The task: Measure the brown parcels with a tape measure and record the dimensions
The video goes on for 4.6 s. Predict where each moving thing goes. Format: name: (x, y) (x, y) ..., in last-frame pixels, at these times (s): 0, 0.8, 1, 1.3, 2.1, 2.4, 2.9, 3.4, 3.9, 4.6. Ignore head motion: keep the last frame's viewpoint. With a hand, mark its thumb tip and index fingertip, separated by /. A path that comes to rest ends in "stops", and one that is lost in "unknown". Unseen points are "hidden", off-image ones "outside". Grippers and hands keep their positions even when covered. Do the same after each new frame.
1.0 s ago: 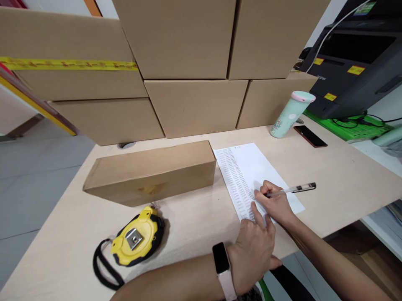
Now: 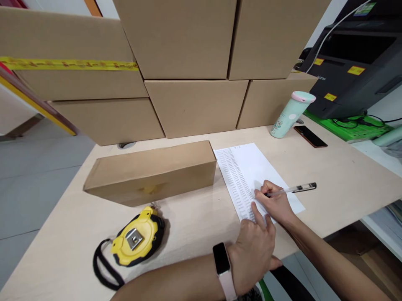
yellow and black tape measure: (138, 238) (138, 238) (138, 238) (138, 238) (138, 238) (138, 238) (144, 238) (107, 259) hidden outside
clear pen with black cap: (291, 190) (292, 190) (292, 190) (292, 189) (284, 198) (252, 199) stops
flat brown parcel with shipping label: (153, 173) (153, 173) (153, 173) (153, 173) (153, 173) (153, 173) (153, 173) (153, 173) (160, 228) hidden
left hand: (283, 265)/(268, 214) (282, 265)/(268, 215) (282, 264)/(268, 215) (283, 264)/(268, 215) (283, 265)/(269, 215) (285, 279)/(266, 247) (155, 258)/(121, 226) (82, 284)/(108, 249) unknown
right hand: (256, 190)/(268, 197) (258, 189)/(269, 196) (258, 189)/(269, 196) (258, 190)/(269, 197) (261, 182)/(263, 182) (268, 183)/(259, 173) (270, 183)/(265, 173) (236, 185)/(235, 158) (182, 235)/(177, 203) unknown

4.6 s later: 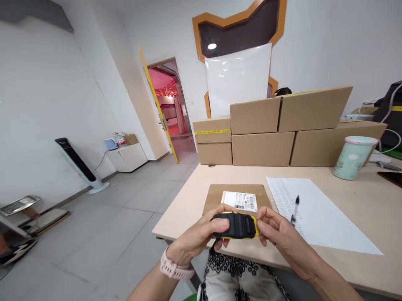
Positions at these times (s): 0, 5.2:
yellow and black tape measure: (235, 226) (243, 240)
left hand: (230, 224)/(239, 216) (237, 222)/(256, 225)
right hand: (256, 217)/(258, 225) (238, 184)/(234, 188)

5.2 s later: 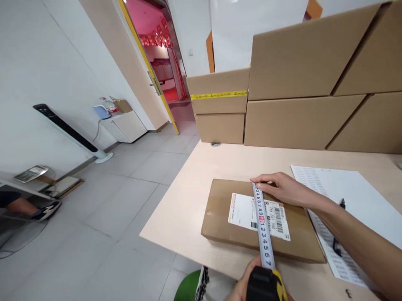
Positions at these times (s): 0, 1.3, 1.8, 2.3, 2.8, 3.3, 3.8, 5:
yellow and black tape measure: (266, 285) (274, 296) (275, 297) (265, 280) (250, 229) (245, 227) (196, 196) hidden
flat brown parcel with shipping label: (259, 219) (259, 219) (259, 219) (257, 209) (252, 182) (254, 178) (252, 184) (252, 173)
left hand: (262, 271)/(287, 260) outside/(269, 248) unknown
right hand: (256, 185)/(249, 186) (257, 186)/(250, 186) (258, 186)/(249, 184) (258, 180)/(251, 179) (256, 161)/(251, 161) (260, 154)/(253, 151) (297, 206)/(289, 186) (276, 188)/(284, 168)

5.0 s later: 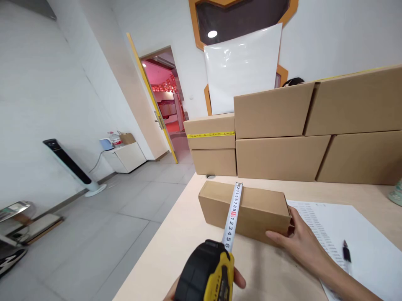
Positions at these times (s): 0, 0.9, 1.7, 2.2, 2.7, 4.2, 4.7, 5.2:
yellow and black tape measure: hidden hidden (215, 282) (216, 285) (218, 286) outside (216, 297) (213, 253)
clear pen with black cap: (349, 268) (349, 268) (349, 268) (349, 268) (349, 268) (349, 268) (349, 268) (385, 268)
right hand: (271, 229)/(277, 204) (274, 227)/(279, 203) (250, 180)/(245, 193) (251, 177)/(253, 192) (250, 177)/(253, 193) (268, 274)/(266, 268) (341, 258)/(358, 268) (380, 258)/(360, 253)

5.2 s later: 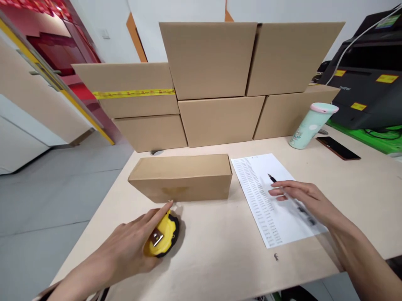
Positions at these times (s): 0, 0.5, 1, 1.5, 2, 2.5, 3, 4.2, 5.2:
clear pen with black cap: (292, 200) (301, 196) (307, 200) (309, 198) (311, 199) (312, 201) (310, 201) (313, 202) (313, 203)
left hand: (149, 249)/(172, 203) outside/(277, 246) (300, 289)/(287, 230) (295, 284)/(286, 228) (294, 284)/(286, 229) (300, 285)/(288, 229) stops
right hand: (284, 187)/(274, 187) (301, 184)/(278, 184) (271, 199)/(284, 206) (274, 199)/(288, 209) (275, 202)/(289, 210) stops

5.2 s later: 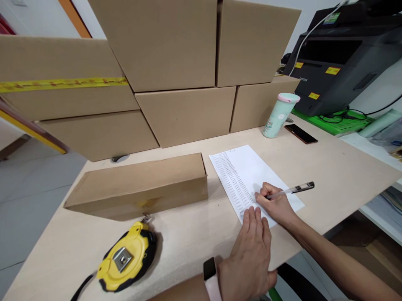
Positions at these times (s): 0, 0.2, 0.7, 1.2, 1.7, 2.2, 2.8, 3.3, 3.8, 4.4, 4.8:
yellow and black tape measure: (127, 258) (127, 258) (127, 258) (127, 258) (127, 258) (127, 258) (127, 278) hidden outside outside outside
clear pen with black cap: (286, 192) (286, 192) (287, 191) (287, 191) (295, 190) (268, 203) (263, 230) stops
flat brown parcel with shipping label: (141, 186) (141, 186) (141, 186) (141, 186) (141, 186) (141, 186) (141, 186) (142, 244) (153, 259) stops
left hand: (279, 269)/(266, 219) (279, 269)/(266, 220) (279, 269)/(266, 220) (280, 270)/(266, 220) (279, 269)/(266, 219) (260, 300)/(243, 239) outside/(125, 252) unknown
right hand: (256, 194)/(267, 199) (257, 193)/(268, 199) (258, 193)/(269, 199) (258, 193)/(269, 199) (260, 185)/(268, 191) (267, 189)/(257, 185) (225, 198)/(222, 170) (184, 222)/(161, 204) (190, 242)/(183, 243) (211, 177)/(217, 177) (199, 193)/(207, 196)

